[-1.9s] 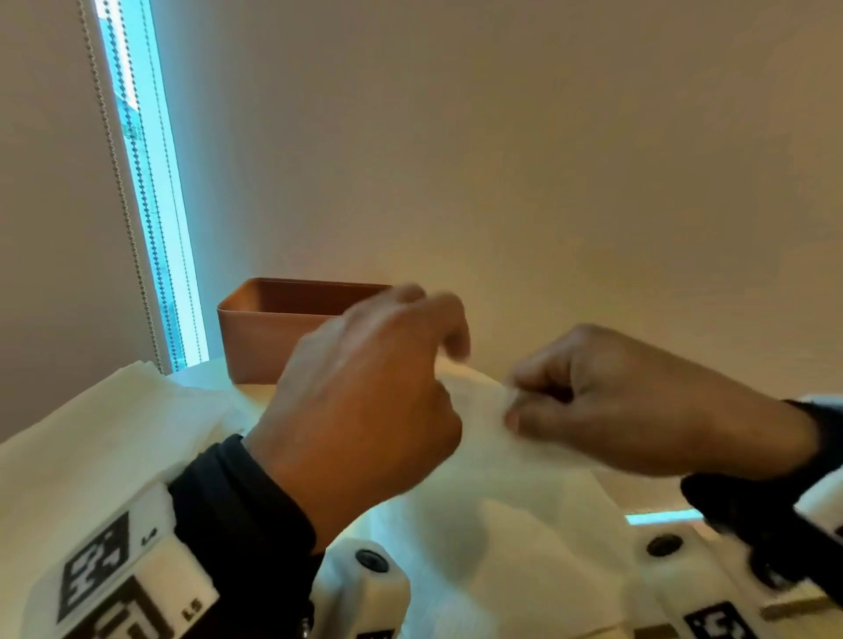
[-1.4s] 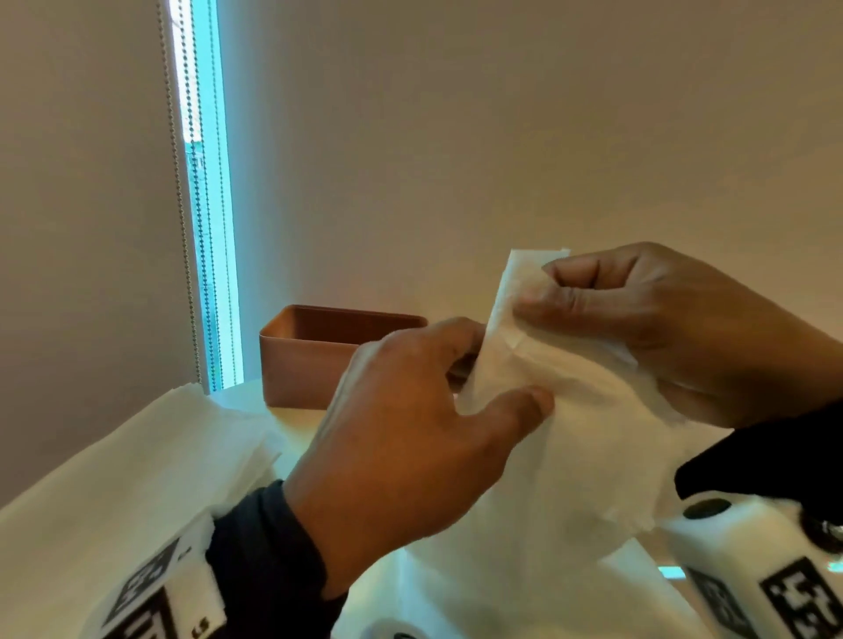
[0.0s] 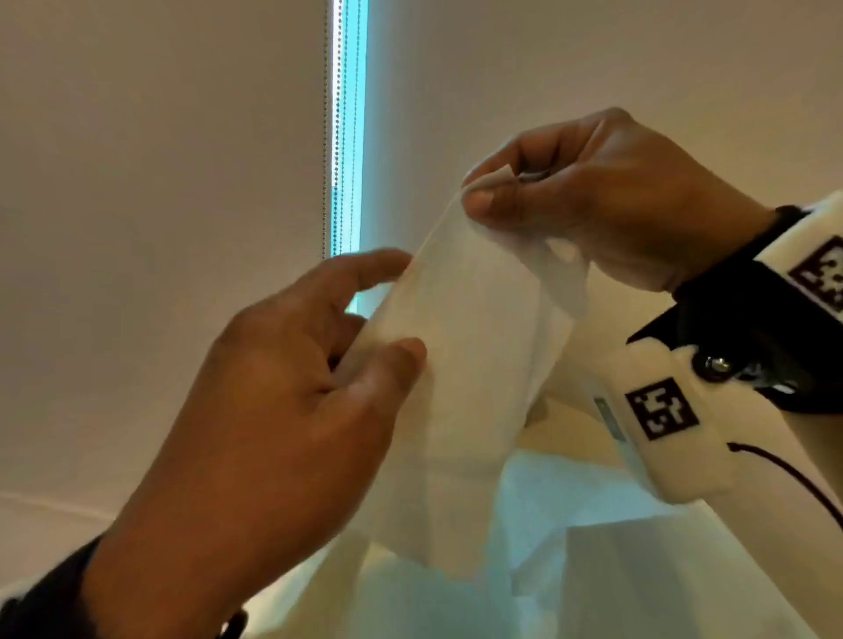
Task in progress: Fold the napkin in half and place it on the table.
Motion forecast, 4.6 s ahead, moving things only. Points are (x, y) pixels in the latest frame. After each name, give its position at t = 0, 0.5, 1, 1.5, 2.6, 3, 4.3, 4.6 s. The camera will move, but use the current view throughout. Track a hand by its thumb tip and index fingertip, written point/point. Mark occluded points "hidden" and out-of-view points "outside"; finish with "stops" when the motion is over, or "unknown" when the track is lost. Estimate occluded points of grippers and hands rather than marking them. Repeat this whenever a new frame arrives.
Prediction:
white paper napkin: (461, 369) (261, 512) (301, 481) (301, 481) (301, 481) (301, 481) hidden hidden
white paper napkin: (619, 560) (619, 560) (619, 560) hidden (732, 521) (634, 471) (280, 501) (256, 457)
left hand: (445, 330)/(457, 269) (188, 533)/(242, 494) (235, 593)/(257, 528) unknown
right hand: (471, 198)/(466, 205) (322, 404)/(317, 402) (335, 376)/(369, 371) (589, 289)/(604, 308) (758, 387)/(678, 304) (747, 403)/(628, 297) (329, 418)/(371, 405) (483, 385)/(518, 393)

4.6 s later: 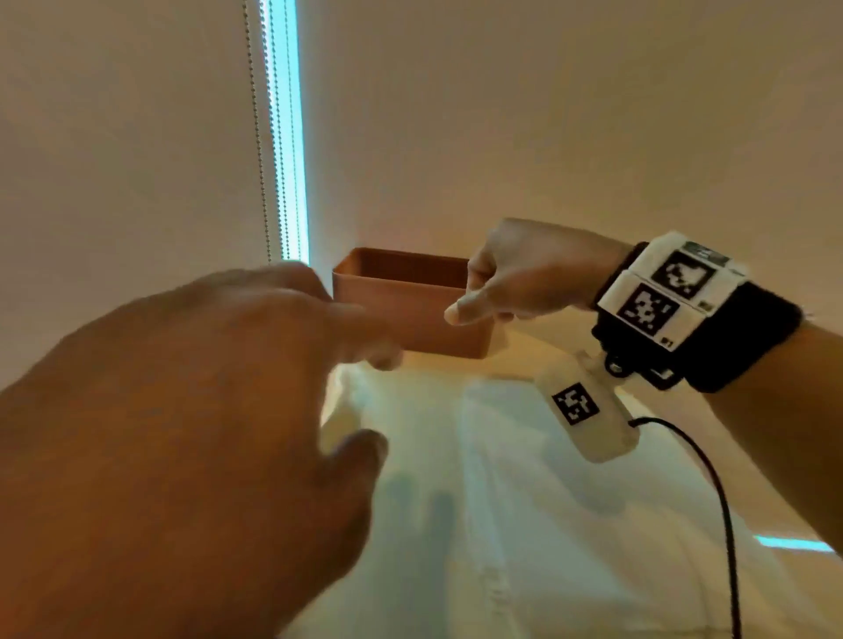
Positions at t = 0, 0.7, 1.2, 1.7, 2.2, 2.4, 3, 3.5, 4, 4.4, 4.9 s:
white paper napkin: (593, 507) (593, 507) (571, 540) (626, 389) (563, 371) (540, 367) (244, 372) (220, 441) (232, 415) (244, 391) (244, 391)
white paper napkin: hidden hidden hidden (645, 442) (645, 442) (645, 442) (645, 442) (645, 442) (645, 442) (645, 442) (630, 509)
right hand: (439, 310)/(475, 316) (596, 611)/(549, 556) (595, 522)/(610, 542) (620, 308)/(620, 350) (642, 169)/(555, 47) (533, 302)/(463, 252) (279, 266)/(295, 270) (257, 368)/(297, 360) (428, 284)/(463, 292) (624, 555)/(595, 505) (594, 558)/(566, 516)

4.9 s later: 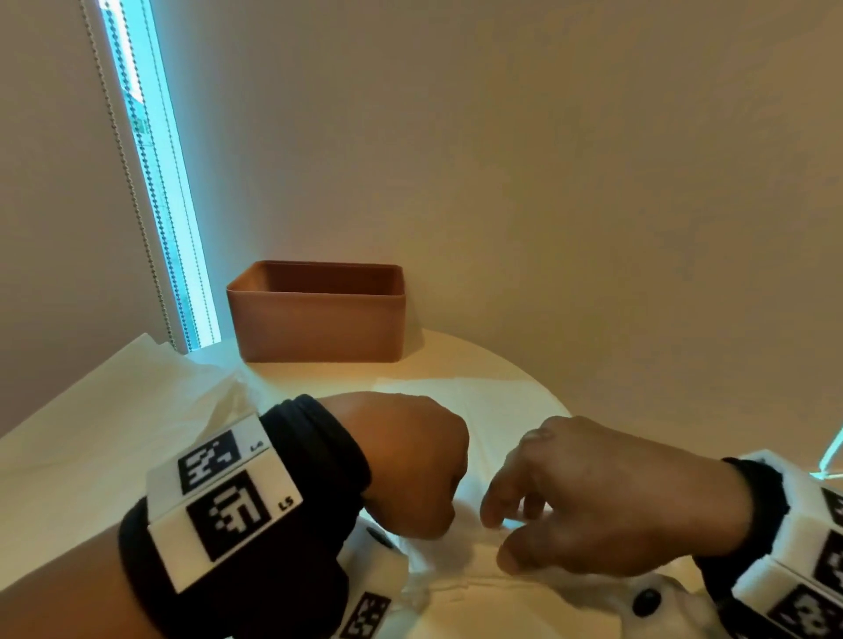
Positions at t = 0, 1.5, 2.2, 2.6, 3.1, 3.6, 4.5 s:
white paper napkin: (481, 494) (410, 338) (324, 264) (44, 263) (2, 503) (38, 447) (38, 447)
left hand: (442, 495)/(440, 497) (449, 300)/(450, 295) (337, 251)/(329, 234) outside outside outside (470, 577)/(464, 535)
right hand: (478, 543)/(459, 507) (420, 288)/(388, 264) (356, 136)/(342, 162) (190, 56)/(197, 123) (152, 362)/(149, 366) (197, 363)/(237, 361) (505, 573)/(468, 525)

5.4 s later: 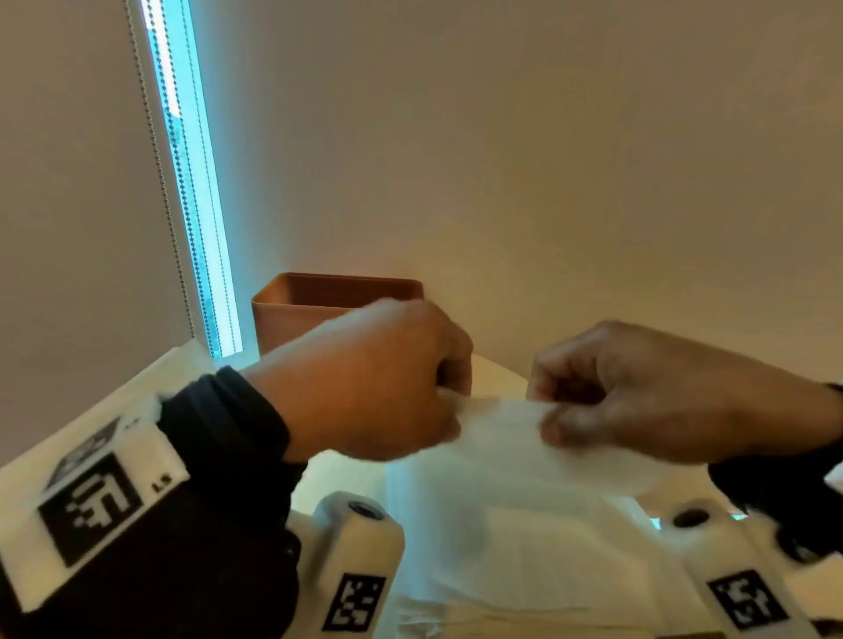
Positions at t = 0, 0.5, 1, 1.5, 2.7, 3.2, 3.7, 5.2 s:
white paper napkin: (507, 468) (521, 379) (449, 390) (206, 390) hidden (120, 456) stops
white paper napkin: hidden (511, 505) (511, 505) (511, 505) (511, 505) (511, 505) (502, 557) (406, 396)
left hand: (475, 419)/(465, 407) (519, 382)/(468, 309) (447, 337)/(470, 337) outside unknown
right hand: (532, 429)/(543, 434) (491, 300)/(477, 314) (460, 284)/(372, 166) (295, 234)/(287, 239) (413, 382)/(439, 379) (514, 622)/(478, 552) (513, 566)/(498, 558) (403, 320)/(371, 304)

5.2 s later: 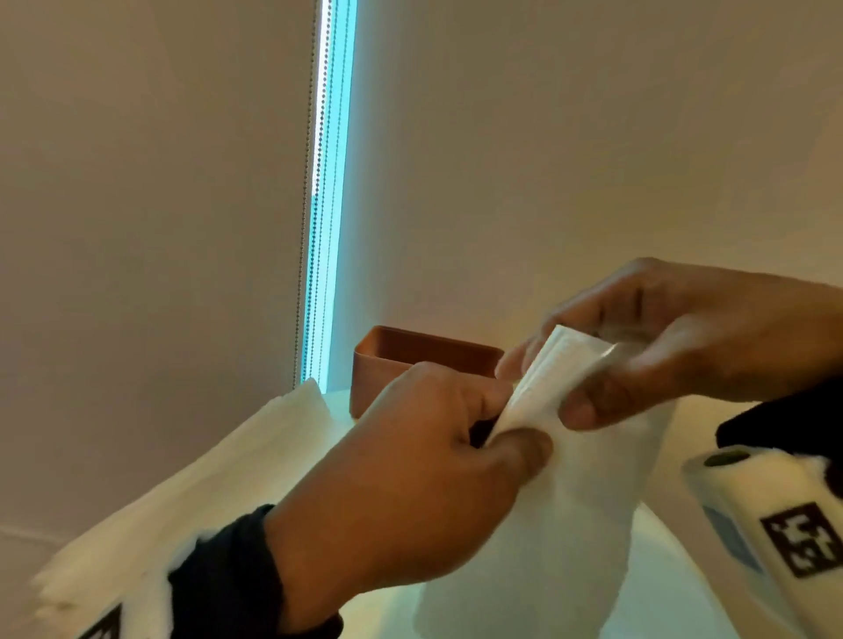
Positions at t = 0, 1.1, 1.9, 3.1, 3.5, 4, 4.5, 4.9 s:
white paper napkin: (560, 494) (231, 510) (223, 476) (223, 476) (223, 476) (223, 476) hidden hidden
white paper napkin: (665, 599) (665, 599) (665, 599) (634, 565) (713, 448) (541, 468) (279, 457) (126, 493)
left hand: (559, 424)/(568, 422) (158, 556)/(159, 560) outside/(569, 622) (564, 479)/(572, 430) (671, 471)/(598, 369) (558, 400)/(558, 409) (337, 465)/(328, 394) (170, 489)/(178, 395)
right hand: (559, 421)/(520, 397) (286, 431)/(313, 430) outside (627, 505)/(632, 521) (601, 361)/(554, 300) (562, 398)/(483, 345) (394, 319)/(372, 330) (336, 317)/(331, 330)

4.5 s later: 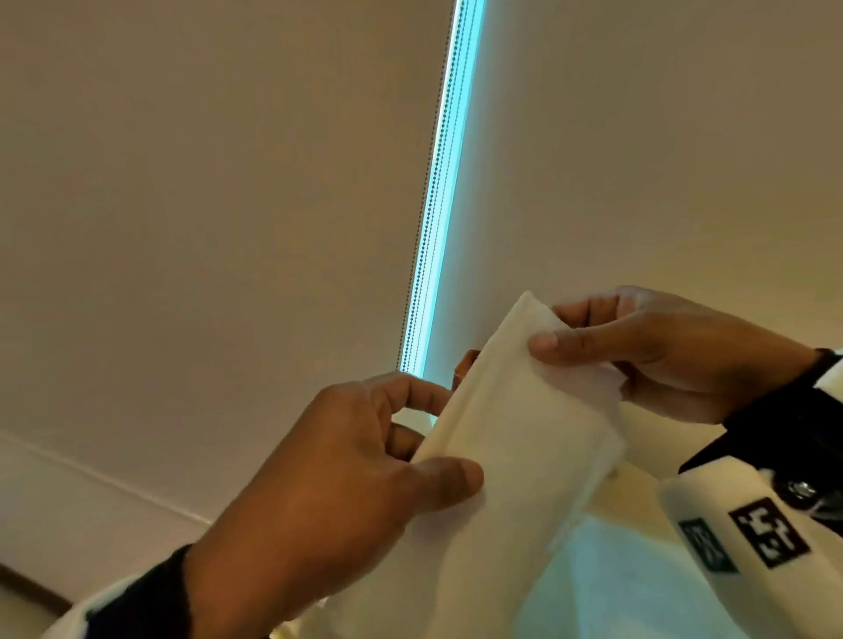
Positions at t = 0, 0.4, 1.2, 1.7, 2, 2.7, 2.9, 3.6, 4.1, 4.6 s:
white paper napkin: (507, 468) (410, 474) (358, 527) (408, 525) (459, 524) stops
white paper napkin: (632, 586) (632, 586) (632, 586) (632, 586) (632, 586) outside outside (770, 396) (573, 412) (505, 452)
left hand: (493, 482)/(476, 416) (353, 482)/(361, 404) (297, 547)/(309, 571) (594, 614)/(591, 512) outside outside (723, 623)/(717, 606) (622, 424)/(614, 392) (487, 360)/(448, 283) (421, 391)/(418, 372)
right hand: (535, 353)/(505, 360) (474, 346)/(468, 357) (393, 456)/(402, 455) (561, 443)/(580, 447) outside outside outside outside/(779, 300) (672, 375)/(657, 291) (637, 431)/(585, 387)

